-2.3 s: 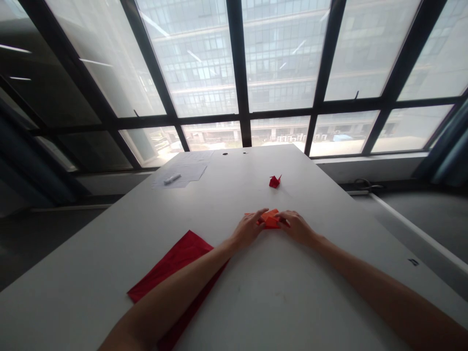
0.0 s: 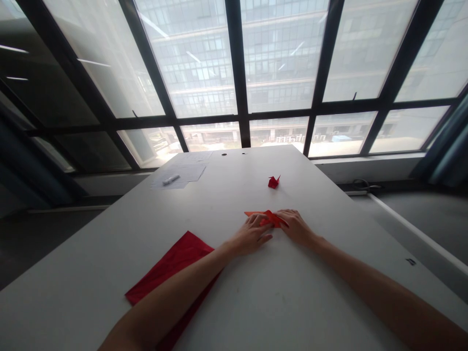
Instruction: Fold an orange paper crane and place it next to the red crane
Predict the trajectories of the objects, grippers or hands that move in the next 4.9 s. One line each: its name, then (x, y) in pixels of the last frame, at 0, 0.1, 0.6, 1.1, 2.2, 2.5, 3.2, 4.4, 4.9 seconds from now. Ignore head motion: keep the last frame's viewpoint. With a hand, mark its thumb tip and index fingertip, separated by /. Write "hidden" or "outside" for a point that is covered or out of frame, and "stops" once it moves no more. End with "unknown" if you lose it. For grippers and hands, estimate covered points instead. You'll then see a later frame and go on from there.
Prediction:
orange origami paper: (270, 218) (270, 218) (268, 224) (268, 223) (266, 221) (264, 220) (266, 220) (262, 227) (262, 227)
left hand: (273, 237)/(278, 226) (272, 235)/(277, 225) (271, 235)/(273, 217) (271, 233)/(270, 218) (270, 231)/(266, 213) (271, 235)/(272, 218) (272, 236)/(274, 219) (261, 226)/(259, 221) (262, 225)/(267, 214)
right hand: (282, 222)/(271, 214) (280, 222)/(270, 219) (279, 224)/(268, 218) (276, 227)/(272, 218) (269, 237)/(267, 218) (269, 237)/(267, 218) (270, 235)/(271, 215) (266, 239)/(263, 236) (267, 240)/(260, 234)

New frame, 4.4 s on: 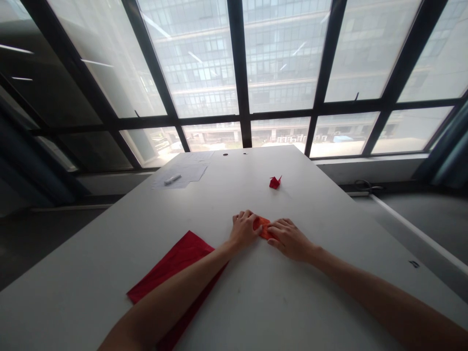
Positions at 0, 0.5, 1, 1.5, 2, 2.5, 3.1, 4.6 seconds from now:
left hand: (262, 226)/(260, 221) (263, 225)/(268, 215) (259, 225)/(262, 219) (261, 225)/(265, 221) (266, 228)/(269, 220) (261, 223)/(263, 225) (264, 230)/(271, 226) (267, 227)/(266, 225)
right hand: (267, 240)/(264, 236) (268, 240)/(261, 234) (268, 240)/(264, 236) (271, 233)/(264, 231) (274, 230)/(266, 221) (281, 223)/(278, 221) (284, 226)/(274, 223) (281, 226)/(275, 224)

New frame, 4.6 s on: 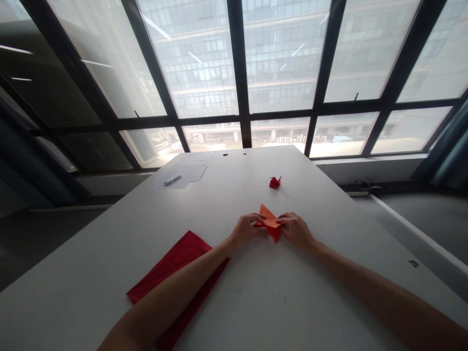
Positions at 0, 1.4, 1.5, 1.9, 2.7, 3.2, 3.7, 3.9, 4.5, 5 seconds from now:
orange origami paper: (271, 224) (271, 224) (271, 225) (272, 226) (269, 227) (269, 231) (271, 235) (272, 232) (273, 223) (268, 221)
left hand: (267, 227)/(266, 225) (259, 216)/(263, 220) (259, 216)/(262, 222) (261, 216)/(259, 229) (257, 219)/(261, 211) (266, 227)/(267, 227) (266, 227)/(273, 217) (266, 230)/(271, 216) (271, 232)/(273, 217) (270, 230)/(263, 213)
right hand: (281, 225)/(275, 223) (283, 218)/(279, 222) (283, 217)/(279, 221) (282, 219)/(281, 223) (278, 223)/(274, 220) (276, 228)/(270, 229) (274, 232)/(267, 229) (278, 227)/(268, 222) (283, 221)/(273, 216) (266, 237)/(272, 218)

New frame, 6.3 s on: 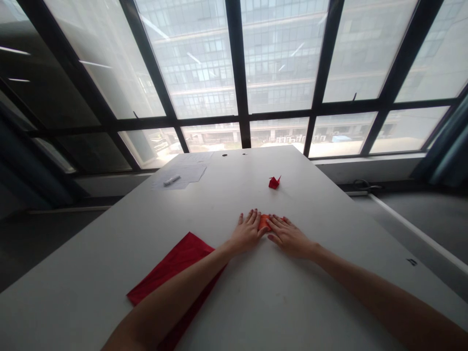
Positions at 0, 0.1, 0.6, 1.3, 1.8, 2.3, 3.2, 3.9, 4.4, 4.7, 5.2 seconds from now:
left hand: (268, 229)/(263, 213) (266, 226)/(258, 212) (270, 233)/(270, 216) (272, 235)/(276, 218) (274, 241)/(278, 222) (271, 234)/(275, 220) (265, 227)/(272, 221) (266, 228)/(272, 225) (267, 228)/(274, 223) (268, 229)/(275, 222) (267, 230)/(273, 218)
right hand: (268, 236)/(266, 220) (270, 235)/(267, 220) (272, 233)/(270, 217) (273, 231)/(271, 217) (288, 216)/(287, 204) (276, 225)/(272, 220) (275, 226)/(269, 225) (277, 226)/(273, 223) (277, 228)/(273, 224) (276, 228)/(270, 225) (275, 226)/(271, 228)

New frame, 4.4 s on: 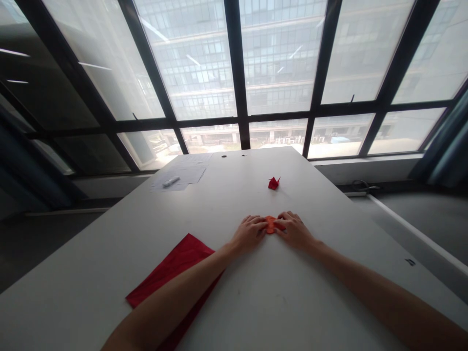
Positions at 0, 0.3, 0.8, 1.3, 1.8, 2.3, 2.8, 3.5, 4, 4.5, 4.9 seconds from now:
left hand: (266, 230)/(273, 224) (267, 230)/(274, 224) (266, 231)/(272, 219) (264, 228)/(270, 223) (263, 226)/(268, 219) (266, 228)/(269, 227) (261, 227)/(268, 225) (263, 227)/(268, 222) (264, 229)/(269, 225) (268, 232)/(273, 231) (273, 237)/(281, 228)

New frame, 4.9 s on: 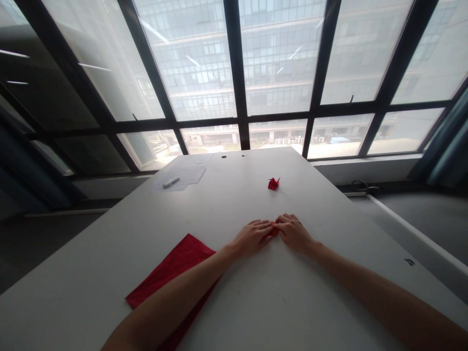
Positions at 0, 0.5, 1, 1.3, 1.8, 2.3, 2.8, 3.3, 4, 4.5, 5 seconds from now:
orange origami paper: (273, 230) (272, 223) (271, 223) (271, 222) (269, 223) (267, 227) (267, 224) (268, 222) (267, 221) stops
left hand: (273, 237)/(281, 228) (272, 236)/(276, 224) (273, 237)/(274, 221) (271, 235)/(271, 220) (268, 227)/(270, 226) (263, 225)/(265, 229) (267, 229)/(272, 220) (271, 235)/(270, 219) (271, 234)/(267, 217) (271, 234)/(267, 217) (256, 221)/(260, 213)
right hand: (280, 229)/(272, 230) (279, 222)/(279, 214) (274, 227)/(274, 215) (277, 225)/(276, 214) (277, 223)/(276, 221) (277, 225)/(270, 222) (270, 234)/(266, 223) (273, 229)/(277, 215) (271, 232)/(274, 216) (270, 233)/(269, 218) (270, 233)/(269, 218)

